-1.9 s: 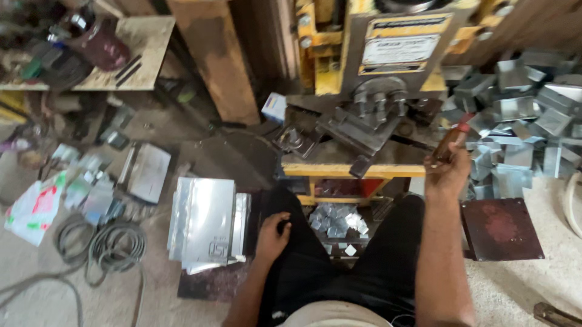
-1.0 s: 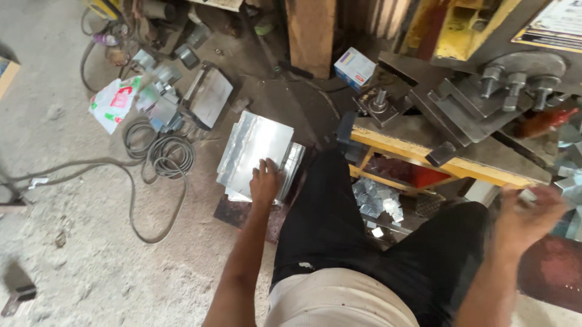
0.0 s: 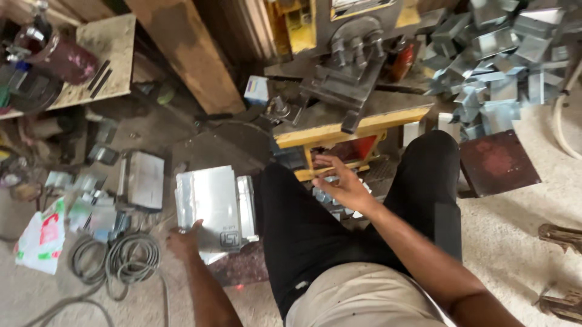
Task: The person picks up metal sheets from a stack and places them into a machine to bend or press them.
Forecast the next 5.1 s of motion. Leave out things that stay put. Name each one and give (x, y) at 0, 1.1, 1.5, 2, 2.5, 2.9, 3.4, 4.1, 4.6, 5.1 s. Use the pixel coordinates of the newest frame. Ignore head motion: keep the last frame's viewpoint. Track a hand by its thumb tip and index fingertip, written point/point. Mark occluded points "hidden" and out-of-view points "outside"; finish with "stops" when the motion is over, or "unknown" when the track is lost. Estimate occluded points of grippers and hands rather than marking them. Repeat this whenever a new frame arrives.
metal sheet with black logo: (208, 210) (354, 160) (365, 132) (359, 125) (364, 128) (369, 162) (347, 168) (354, 134) (371, 168) (376, 137)
left hand: (204, 219)/(177, 228) (310, 165)/(307, 165) (329, 148)/(316, 126) (364, 198)/(369, 156) (355, 162)/(365, 143) (350, 196)/(357, 180) (339, 207)/(326, 192) (341, 152)/(332, 148) (318, 150)/(331, 149) (309, 164)/(341, 146)
right hand: (315, 182)/(317, 158) (373, 193)/(371, 190) (385, 161)/(385, 155) (384, 146)/(385, 141) (386, 143)/(388, 137) (419, 171)/(384, 164) (384, 182)/(383, 172) (385, 134)/(384, 127) (442, 164)/(419, 163) (426, 170)/(422, 160)

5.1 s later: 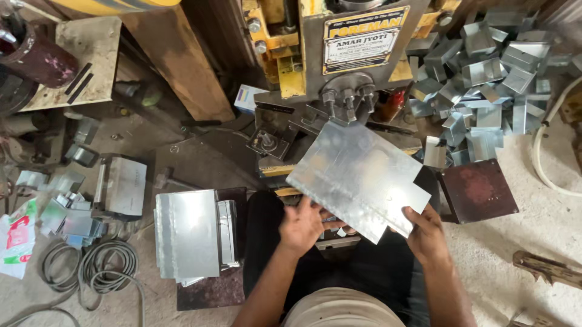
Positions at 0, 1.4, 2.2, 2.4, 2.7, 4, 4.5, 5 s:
metal sheet with black logo: (356, 180) (353, 188) (340, 169) (339, 170) (338, 172) (393, 201) (476, 226) (491, 278)
galvanized metal sheet: (187, 234) (187, 234) (187, 234) (187, 234) (187, 234) (151, 256) (171, 247) (191, 237)
left hand: (287, 207)/(321, 182) (316, 184)/(313, 175) (229, 203)/(259, 189) (230, 210)/(260, 198) (237, 209)/(266, 200) (168, 246)/(125, 259) unknown
right hand: (407, 209)/(404, 196) (442, 175)/(407, 168) (376, 164)/(371, 156) (377, 165)/(373, 158) (374, 170)/(372, 159) (433, 211)/(436, 207) (503, 256)/(502, 249) (477, 275)/(463, 268)

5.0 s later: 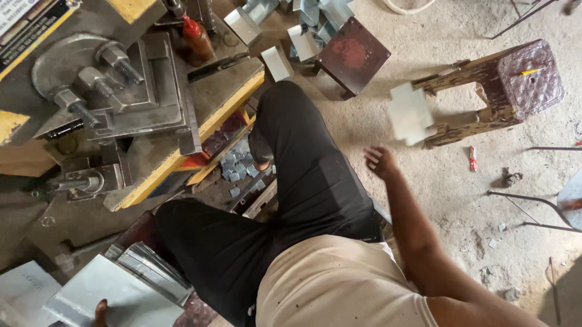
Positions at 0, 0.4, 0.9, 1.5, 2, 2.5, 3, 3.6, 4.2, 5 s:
galvanized metal sheet: (114, 298) (109, 305) (155, 232) (171, 149) (181, 153) (212, 180) (167, 142) (220, 164) (154, 150) (199, 177)
left hand: (91, 286)/(68, 307) (81, 319)/outside (98, 261)/(101, 264) (138, 220)/(111, 192) (199, 190)/(202, 162) (219, 219)/(219, 205) (185, 162)/(173, 156) (163, 319)/(208, 252) (204, 209)/(186, 172) (219, 219)/(212, 204)
right hand: (376, 139)/(365, 140) (360, 111)/(353, 111) (248, 227)/(219, 192) (234, 148)/(232, 132) (234, 147)/(229, 132) (257, 176)/(251, 167) (224, 110)/(216, 108) (264, 164)/(264, 147) (211, 121)/(207, 102) (245, 175)/(241, 159)

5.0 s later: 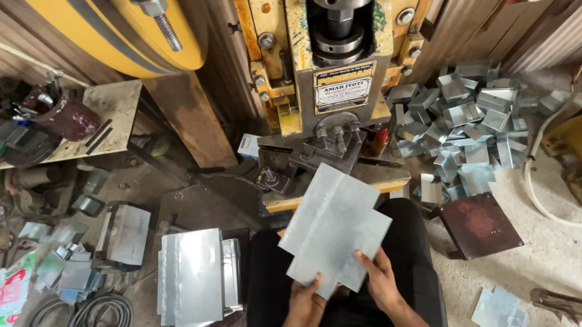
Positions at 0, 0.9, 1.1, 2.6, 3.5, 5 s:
galvanized metal sheet: (335, 229) (337, 214) (337, 209) (469, 225) (486, 294) (486, 294)
galvanized metal sheet: (193, 276) (193, 276) (193, 276) (192, 271) (307, 246) (345, 203)
left hand: (318, 270)/(314, 257) (332, 252)/(326, 237) (327, 233)/(323, 223) (191, 257)/(157, 272) (268, 233)/(270, 235) (330, 230)/(348, 212)
right hand: (358, 252)/(356, 239) (367, 220)/(364, 211) (368, 204)/(364, 200) (504, 254)/(502, 246) (345, 286)/(344, 257) (373, 200)/(371, 189)

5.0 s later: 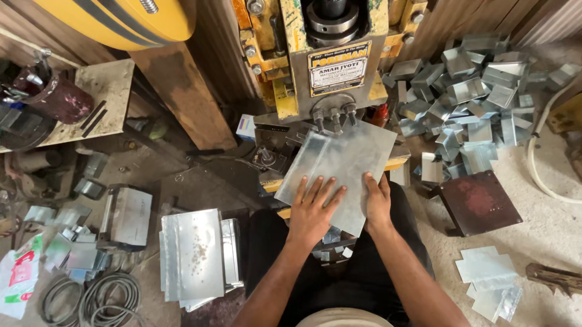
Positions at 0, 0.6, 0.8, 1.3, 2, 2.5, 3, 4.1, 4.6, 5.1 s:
galvanized metal sheet: (338, 175) (334, 201) (332, 177) (334, 178) (351, 183) (342, 219) (339, 181) (335, 199) (332, 170) (355, 176)
left hand: (325, 204)/(344, 186) (321, 230)/(313, 217) (321, 201)/(315, 189) (321, 191)/(309, 184) (268, 181)/(313, 175) (306, 211)/(312, 195) (247, 208)/(257, 185) (311, 234)/(319, 228) (325, 196)/(317, 184) (247, 220)/(223, 216)
right hand: (370, 174)/(369, 162) (364, 212)/(365, 199) (363, 179)/(361, 168) (400, 165)/(377, 163) (405, 201)/(398, 194) (428, 221)/(381, 212) (363, 195)/(366, 179) (359, 217)/(359, 205) (363, 168)/(362, 159) (387, 184)/(388, 172)

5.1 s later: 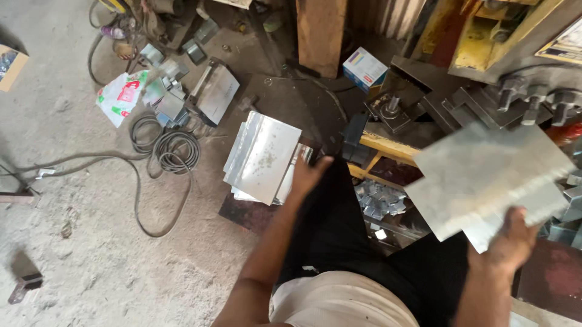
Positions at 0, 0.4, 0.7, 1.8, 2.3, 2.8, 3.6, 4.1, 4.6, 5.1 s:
galvanized metal sheet: (491, 182) outside outside outside stops
metal sheet with rust specks: (264, 157) (263, 176) (262, 172) (327, 167) (460, 203) (474, 178) (433, 205) (458, 174) (453, 183) (459, 220)
left hand: (327, 159)/(306, 143) (265, 172)/(244, 181) (269, 161)/(255, 172) (299, 163)/(286, 165) (427, 186)/(420, 140) (417, 234)/(450, 205) (394, 223)/(392, 207) (431, 191)/(428, 178) (426, 202)/(418, 188) (393, 240)/(421, 251)
right hand: (521, 209)/(526, 195) outside outside (436, 242)/(436, 226) (452, 247)/(454, 235) (470, 213)/(480, 200) (442, 231)/(431, 226) (489, 189)/(479, 180) (499, 221)/(517, 191) (475, 246)/(474, 233)

